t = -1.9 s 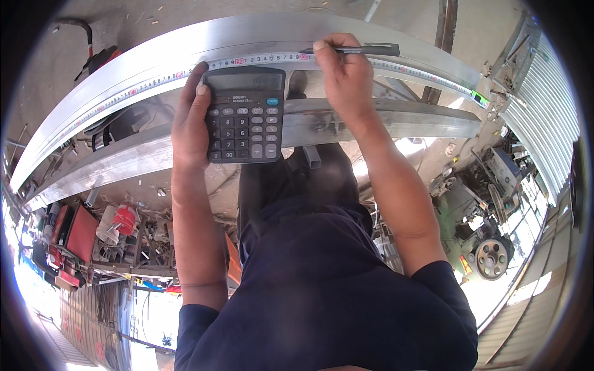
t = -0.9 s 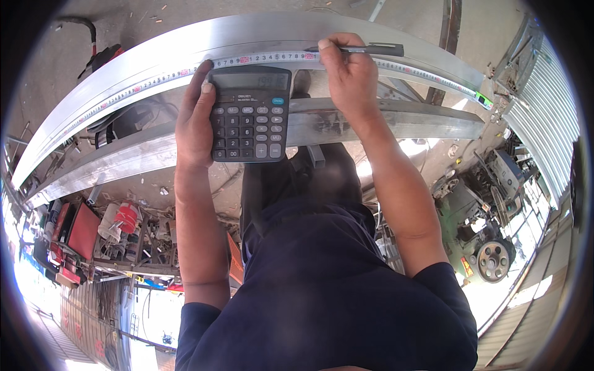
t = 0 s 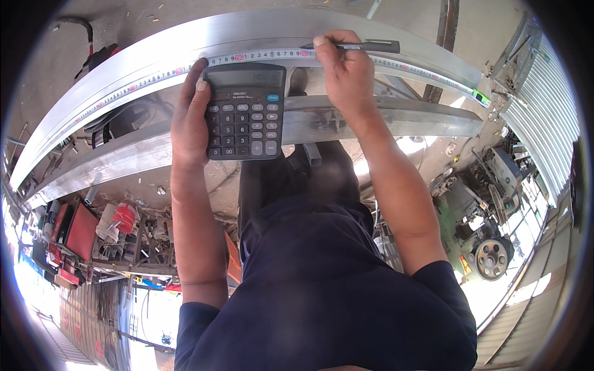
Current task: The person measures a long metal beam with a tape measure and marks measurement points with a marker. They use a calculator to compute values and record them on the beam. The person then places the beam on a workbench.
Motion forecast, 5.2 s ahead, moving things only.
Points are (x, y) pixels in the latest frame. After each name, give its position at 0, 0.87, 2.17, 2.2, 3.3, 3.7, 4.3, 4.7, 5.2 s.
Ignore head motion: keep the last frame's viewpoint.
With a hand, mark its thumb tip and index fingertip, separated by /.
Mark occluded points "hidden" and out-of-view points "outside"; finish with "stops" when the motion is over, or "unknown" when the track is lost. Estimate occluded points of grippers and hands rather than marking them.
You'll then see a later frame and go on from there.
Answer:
dark grey desk calculator: (244, 110) (244, 110) (245, 110) (245, 110) (245, 110) (244, 109) (254, 118) (264, 118) (267, 118)
black marker pen: (353, 46) (352, 45) (351, 45) (351, 45) (359, 46) (379, 70) (344, 144) (336, 152) (338, 153)
left hand: (203, 79)/(207, 62) (204, 78)/(206, 61) (204, 78)/(207, 61) (204, 78)/(207, 61) (204, 82)/(209, 62) (204, 79)/(207, 60) (212, 92)/(217, 73) (219, 97)/(234, 86) (222, 97)/(237, 86)
right hand: (318, 40)/(321, 45) (315, 40)/(321, 43) (315, 40)/(320, 43) (315, 40)/(320, 43) (322, 39)/(325, 42) (348, 52)/(340, 46) (321, 131)/(316, 119) (305, 151)/(316, 126) (307, 155)/(316, 134)

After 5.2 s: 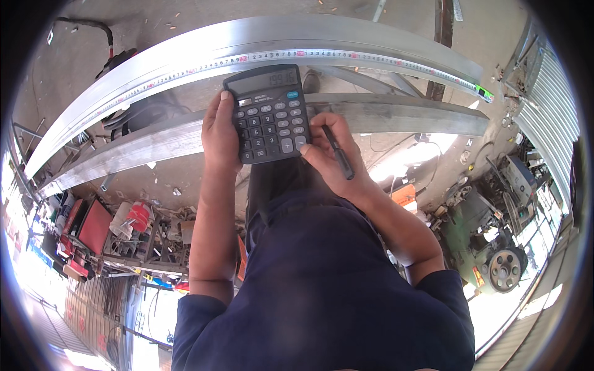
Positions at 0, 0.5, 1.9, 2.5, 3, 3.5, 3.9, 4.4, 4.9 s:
dark grey desk calculator: (267, 112) (269, 113) (285, 101) stops
black marker pen: (334, 145) (340, 144) (388, 97) (385, 46) (381, 50) stops
left hand: (227, 93)/(242, 85) (229, 93)/(240, 84) (252, 73)/(255, 58) stops
right hand: (305, 147)/(313, 126) (313, 142)/(320, 122) (370, 82)/(359, 73) (354, 39)/(351, 42) (350, 42)/(352, 48) stops

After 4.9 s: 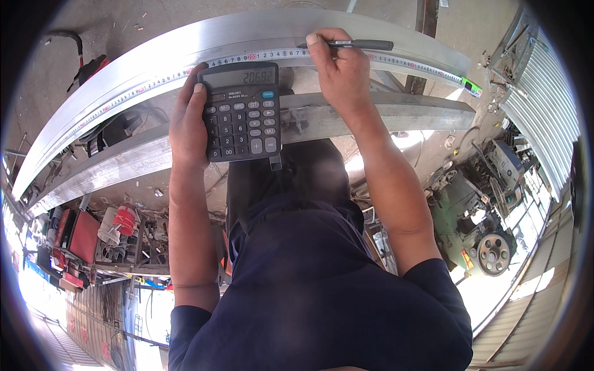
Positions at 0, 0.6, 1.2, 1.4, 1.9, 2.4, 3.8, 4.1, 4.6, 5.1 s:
dark grey desk calculator: (240, 110) (240, 110) (241, 111) (240, 110) (240, 112) (244, 123) (330, 125) (326, 120) stops
black marker pen: (346, 44) (347, 44) (347, 44) (351, 44) (366, 92) (315, 168) (431, 111) (418, 63) (398, 51) (387, 51)
left hand: (199, 84)/(206, 67) (199, 84)/(206, 66) (199, 84)/(207, 66) (199, 84)/(207, 66) (200, 88)/(207, 67) (199, 95)/(213, 74) (306, 91)/(296, 66) (307, 84)/(289, 56) (302, 80)/(284, 55) (300, 78)/(285, 53)
right hand: (310, 39)/(313, 45) (309, 38)/(313, 44) (309, 38)/(313, 43) (313, 37)/(315, 42) (332, 73)/(327, 64) (280, 163)/(293, 143) (413, 97)/(401, 88) (395, 54)/(387, 54) (368, 44)/(364, 46) (357, 45)/(358, 48)

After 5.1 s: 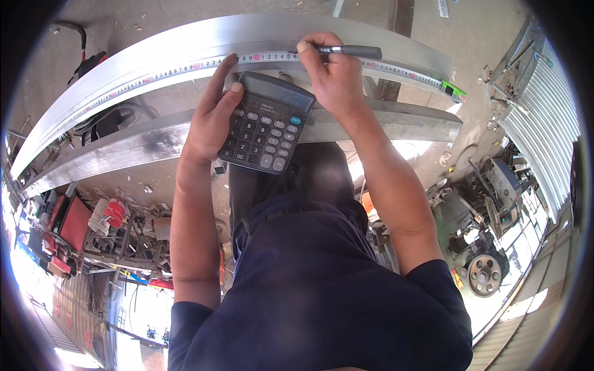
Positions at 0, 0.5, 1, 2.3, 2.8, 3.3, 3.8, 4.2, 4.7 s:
dark grey desk calculator: (266, 122) (266, 122) (266, 122) (266, 122) (265, 122) (262, 121) (269, 124) (282, 122) (287, 107)
black marker pen: (336, 50) (334, 52) (334, 51) (333, 50) (333, 51) (373, 68) (341, 159) (369, 147) (400, 106)
left hand: (239, 84)/(233, 59) (237, 84)/(233, 59) (237, 83)/(235, 59) (237, 83)/(234, 59) (237, 83)/(234, 59) (230, 84)/(234, 63) (228, 96)/(245, 90) (243, 94)/(259, 86) (254, 77)/(256, 59)
right hand: (300, 46)/(304, 49) (297, 47)/(302, 49) (296, 47)/(302, 49) (297, 47)/(302, 50) (296, 46)/(302, 49) (341, 52)/(336, 43) (303, 160)/(315, 135) (345, 137)/(348, 118) (383, 91)/(370, 84)

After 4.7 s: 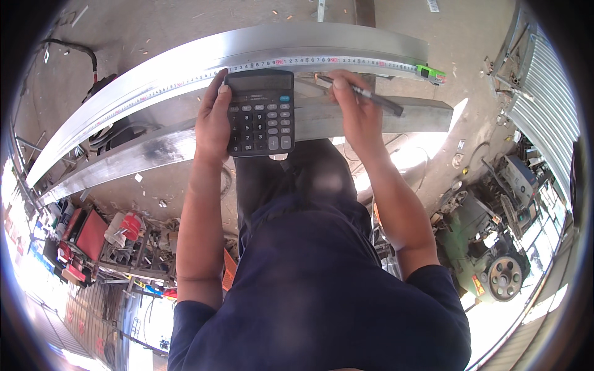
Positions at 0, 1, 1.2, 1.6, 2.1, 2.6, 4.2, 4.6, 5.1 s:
black marker pen: (362, 93) (339, 49) stops
right hand: (339, 80)/(330, 77) (306, 49)/(310, 52) stops

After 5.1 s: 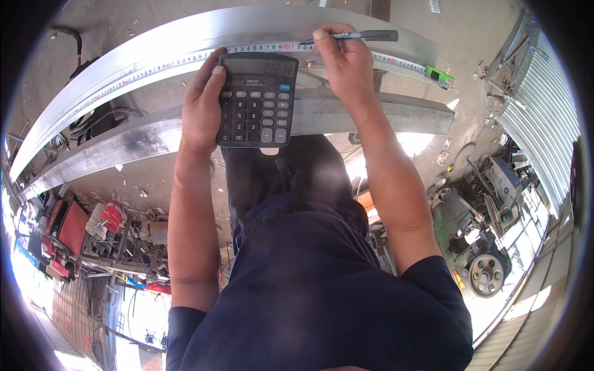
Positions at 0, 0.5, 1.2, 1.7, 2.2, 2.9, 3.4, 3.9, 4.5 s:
dark grey desk calculator: (256, 99) (256, 99) (257, 99) (257, 99) (257, 99) (256, 99) (256, 99) (251, 99) (255, 135)
black marker pen: (351, 36) (352, 35) (354, 37) (350, 38) (349, 37) (347, 37) (348, 37) (391, 62) (332, 167)
left hand: (220, 66)/(225, 51) (219, 68)/(226, 52) (220, 69)/(227, 53) (220, 69)/(227, 53) (220, 69)/(226, 52) (220, 69)/(226, 52) (219, 69)/(226, 52) (214, 70)/(226, 55) (205, 109)/(226, 93)
right hand: (315, 33)/(319, 36) (318, 32)/(320, 37) (320, 30)/(323, 36) (315, 32)/(318, 38) (315, 32)/(320, 38) (312, 32)/(317, 38) (312, 32)/(318, 37) (360, 42)/(352, 38) (298, 169)/(308, 146)

